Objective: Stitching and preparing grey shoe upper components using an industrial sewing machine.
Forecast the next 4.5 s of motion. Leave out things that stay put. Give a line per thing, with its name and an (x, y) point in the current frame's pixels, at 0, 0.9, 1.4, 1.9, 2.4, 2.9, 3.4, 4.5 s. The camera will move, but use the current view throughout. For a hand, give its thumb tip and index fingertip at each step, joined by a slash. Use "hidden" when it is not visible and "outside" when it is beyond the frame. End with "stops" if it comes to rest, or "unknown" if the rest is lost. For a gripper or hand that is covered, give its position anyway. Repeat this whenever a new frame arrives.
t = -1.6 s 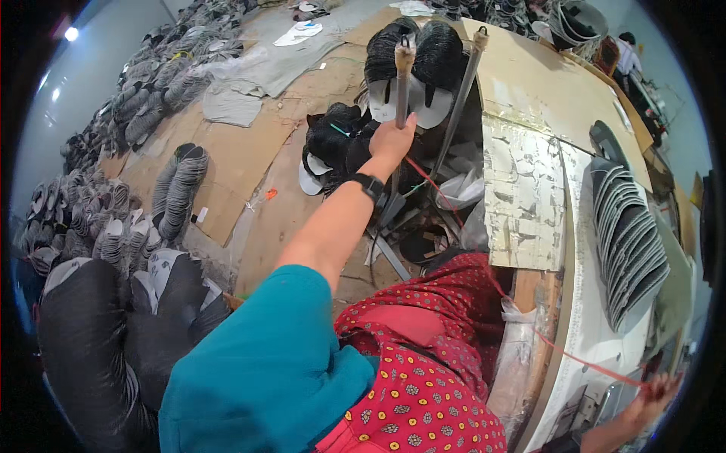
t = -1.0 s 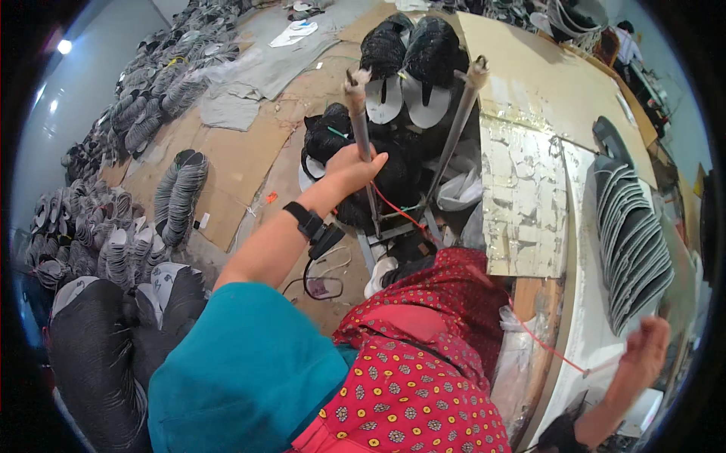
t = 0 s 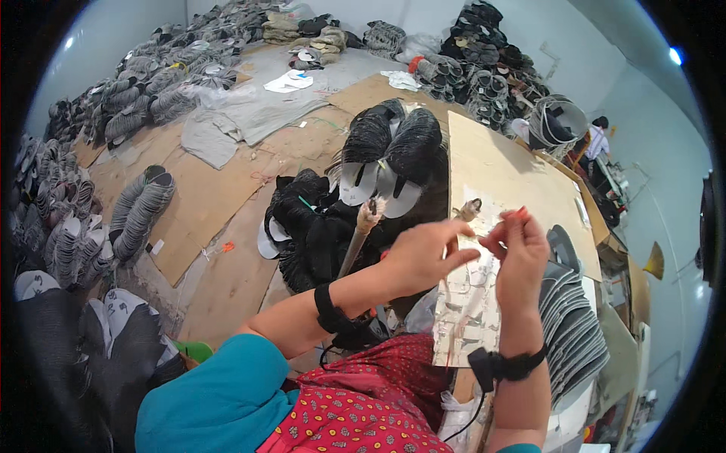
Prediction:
red string: (456, 323) (484, 310) (482, 309) (488, 307) (477, 300) (460, 313) (394, 236) (409, 249)
metal stand with two upright rods: (354, 251) (354, 251) (354, 251) (354, 251) (354, 251) (354, 251) (373, 276) (357, 291)
left hand: (473, 253)/(465, 240) (473, 209)/(468, 200) (470, 201)/(467, 197) (497, 213)/(490, 211) (478, 197)/(468, 190) (435, 351)/(427, 335) (369, 217)/(368, 205) (388, 226)/(388, 226)
right hand: (509, 218)/(501, 217) (487, 208)/(483, 201) (484, 217)/(483, 193) (503, 225)/(500, 224) (524, 210)/(518, 221) (444, 216)/(451, 212) (405, 207)/(404, 206) (398, 249)/(395, 237)

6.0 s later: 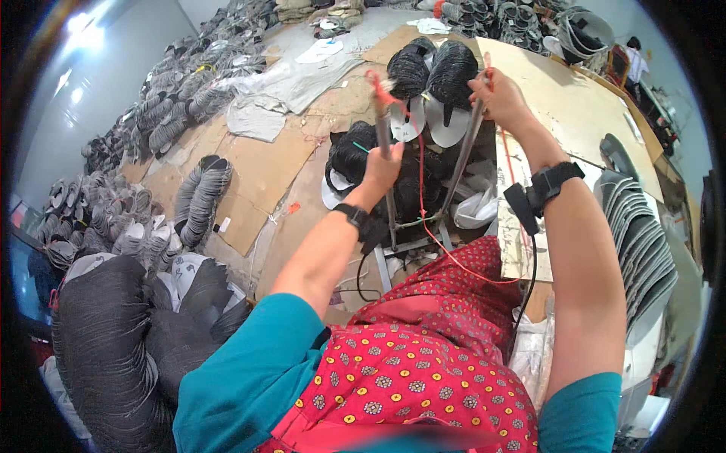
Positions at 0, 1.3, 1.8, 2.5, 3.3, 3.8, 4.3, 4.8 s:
red string: (424, 221) (594, 244) stops
metal stand with two upright rods: (417, 198) (447, 166) stops
stack of dark grey shoe uppers: hidden hidden hidden outside outside (561, 421) (577, 421) (575, 423)
grey shoe upper: hidden hidden hidden hidden outside (542, 440) outside (611, 424)
left hand: (401, 143)/(397, 163) (606, 187)/(603, 179) (610, 204)/(615, 188) (562, 428)/(566, 437) (585, 390)/(577, 391) (566, 423)/(573, 424) (596, 408)/(590, 408) (662, 393)/(644, 410)
right hand: (469, 81)/(476, 87) (628, 331)/(639, 327) (603, 389)/(605, 389) outside (531, 436)/(539, 441) (525, 435)/(546, 444) outside (600, 440)/(601, 437)

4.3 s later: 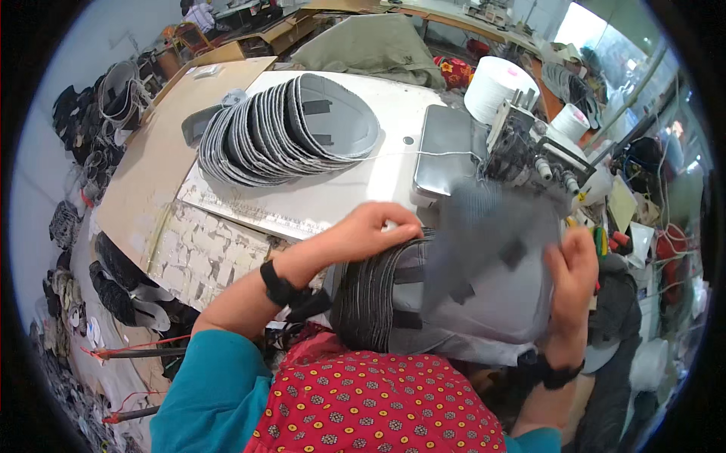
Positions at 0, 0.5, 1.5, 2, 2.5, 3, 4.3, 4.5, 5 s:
grey shoe upper: (493, 266) (456, 192) (425, 163) (473, 160) (509, 147) (443, 176) (451, 123) (440, 106) (339, 117)
grey shoe upper: (414, 311) (439, 291) (439, 291) (439, 291) (439, 291) (439, 291) (436, 287) (427, 290) (486, 262)
left hand: (415, 228)/(418, 229) (432, 107)/(458, 129) (411, 176)/(400, 192) (417, 203)/(438, 199) (444, 172)/(447, 140) (414, 130)/(427, 147) (437, 118)/(396, 76) (441, 137)/(450, 127) (321, 168)/(327, 156)
right hand: (546, 252)/(555, 243) (484, 192)/(482, 189) (477, 213)/(482, 197) (486, 218)/(487, 210) (468, 209)/(470, 205) (466, 247)/(463, 239) (470, 278)/(484, 262) (465, 275)/(482, 261) (562, 255)/(566, 244)

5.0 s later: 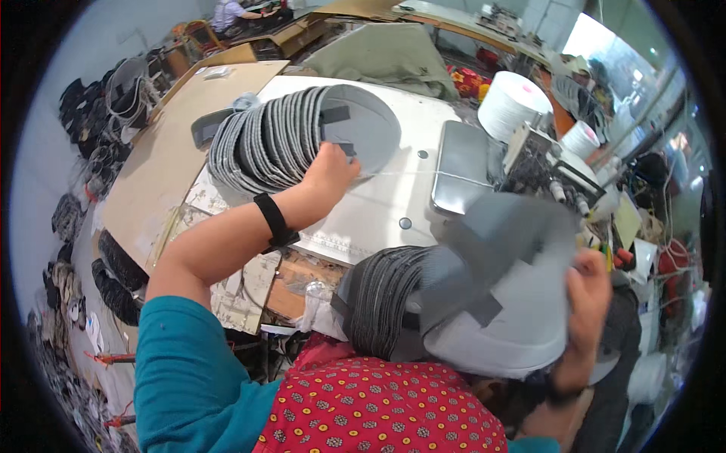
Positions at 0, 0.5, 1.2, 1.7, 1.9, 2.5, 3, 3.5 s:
grey shoe upper: (357, 130) (390, 126) stops
grey shoe upper: (501, 285) (472, 178) (468, 176) (515, 161) (509, 161) (463, 203) (464, 168) (436, 180)
left hand: (335, 180)/(342, 168) (453, 138)/(461, 140) (437, 236)/(460, 230) (450, 196)/(464, 175) (460, 186)/(471, 145) (428, 161)/(433, 168) (420, 128)/(433, 141) (433, 182)/(426, 198)
right hand: (570, 276)/(575, 265) (485, 226)/(480, 222) (493, 231)/(492, 223) (487, 228)/(490, 219) (485, 226)/(485, 218) (486, 259)/(478, 248) (486, 235)/(484, 227) (491, 228)/(494, 215)

